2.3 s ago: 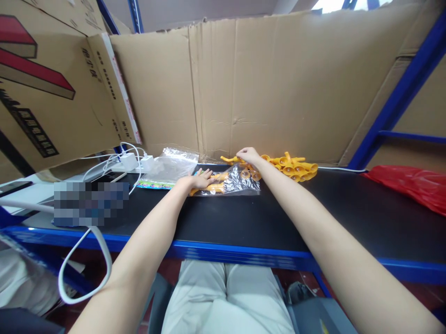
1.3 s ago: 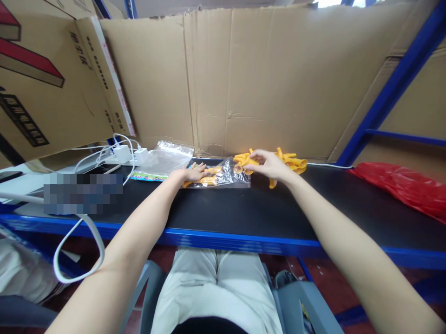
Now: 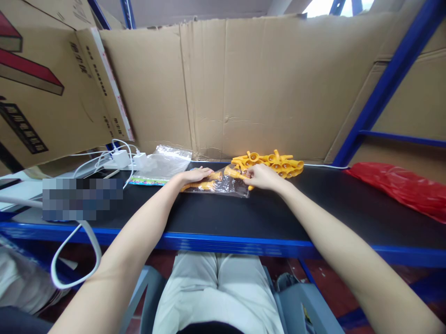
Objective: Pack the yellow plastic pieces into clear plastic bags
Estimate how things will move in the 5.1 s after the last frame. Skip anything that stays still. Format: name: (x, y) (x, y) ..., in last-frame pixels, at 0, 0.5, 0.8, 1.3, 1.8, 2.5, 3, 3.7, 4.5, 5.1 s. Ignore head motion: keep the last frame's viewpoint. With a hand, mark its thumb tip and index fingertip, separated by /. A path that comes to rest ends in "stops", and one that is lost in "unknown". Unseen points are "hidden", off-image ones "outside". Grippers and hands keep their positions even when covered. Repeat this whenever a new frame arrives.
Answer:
yellow plastic piece: (239, 176) (237, 177) (234, 181) (222, 177) (219, 175) hidden hidden hidden hidden hidden
left hand: (212, 171)/(216, 175) (212, 170)/(214, 175) (210, 165)/(211, 165) (211, 163)/(214, 164) (212, 172)/(214, 164) (215, 175)/(215, 168) (218, 175)/(215, 167) (215, 177)/(214, 167) (210, 176)/(210, 167) (211, 175)/(210, 166)
right hand: (247, 181)/(250, 182) (245, 182)/(249, 184) (244, 184)/(246, 185) (235, 179)/(233, 178) (234, 180)/(231, 176) (226, 191)/(220, 190) (233, 185)/(227, 185) (240, 178)/(231, 177) (241, 175)/(238, 169) (236, 172)/(228, 165)

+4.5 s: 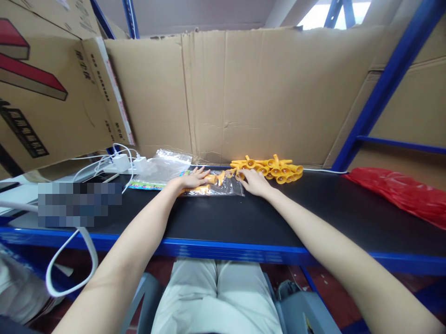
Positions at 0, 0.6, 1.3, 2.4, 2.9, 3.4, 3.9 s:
yellow plastic piece: hidden (238, 167) (239, 154) (244, 179) (243, 185) (245, 191) (240, 187)
right hand: (241, 179)/(237, 174) (235, 177)/(227, 170) (234, 151)/(238, 149) (241, 186)/(244, 186) (240, 191)/(236, 186) (247, 191)/(248, 190) (242, 188)/(243, 191)

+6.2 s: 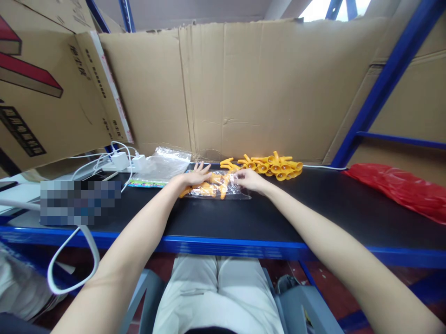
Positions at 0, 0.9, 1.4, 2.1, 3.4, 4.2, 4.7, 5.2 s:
yellow plastic piece: (230, 165) (230, 165) (238, 162) (258, 166) (245, 185) (241, 183) (235, 184) (234, 185)
left hand: (213, 174)/(210, 165) (207, 173)/(204, 167) (207, 173)/(205, 167) (207, 173)/(205, 167) (210, 172)/(208, 166) (210, 162)/(211, 160) (213, 160)/(213, 157) (221, 171)/(217, 160)

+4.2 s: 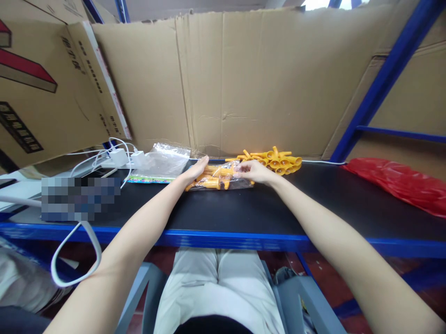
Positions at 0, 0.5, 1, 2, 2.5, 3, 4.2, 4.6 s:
clear plastic bag with colorful header: (220, 177) (220, 180) (220, 181) (217, 181) (215, 182) (216, 181) (217, 183) (225, 186)
yellow plastic piece: (239, 176) (233, 178) (233, 179) (226, 179) (221, 182) hidden hidden hidden
left hand: (209, 157)/(210, 156) (212, 156)/(212, 152) (220, 166)/(216, 156) (220, 171)/(217, 172) (221, 163)/(220, 166) (211, 157)/(214, 159) (210, 165)/(207, 171) (216, 171)/(211, 173)
right hand: (235, 176)/(234, 175) (230, 179)/(227, 177) (238, 171)/(238, 171) (231, 175)/(231, 173) (228, 178)/(229, 177) (228, 180)/(229, 178) (238, 168)/(237, 174) (250, 163)/(251, 168)

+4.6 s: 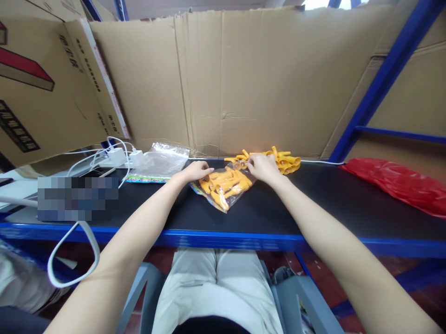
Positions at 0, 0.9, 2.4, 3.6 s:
left hand: (215, 171)/(210, 173) (214, 170)/(211, 175) (205, 175)/(208, 173) (209, 162)/(216, 168)
right hand: (249, 163)/(250, 168) (242, 173)/(243, 175) (246, 176)/(244, 175) (233, 172)/(233, 168)

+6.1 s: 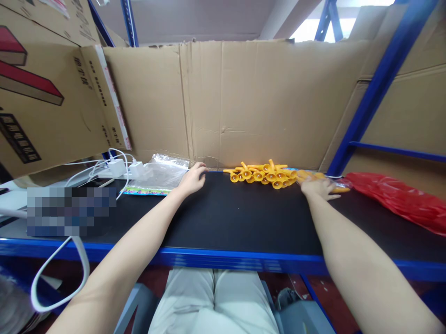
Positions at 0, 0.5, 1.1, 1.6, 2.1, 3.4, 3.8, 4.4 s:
clear plastic bag with colorful header: (157, 175) (157, 175) (157, 175) (158, 176) hidden (193, 148) (207, 181) (204, 182)
left hand: (204, 176)/(210, 173) (205, 178)/(209, 174) (183, 186)/(181, 179) (180, 183)/(180, 179) unknown
right hand: (309, 178)/(323, 178) (312, 177)/(325, 177) (292, 157)/(294, 148) (269, 161)/(265, 157) (267, 163)/(261, 160) (259, 168)/(253, 165) (238, 185)/(231, 177) (237, 185)/(231, 176)

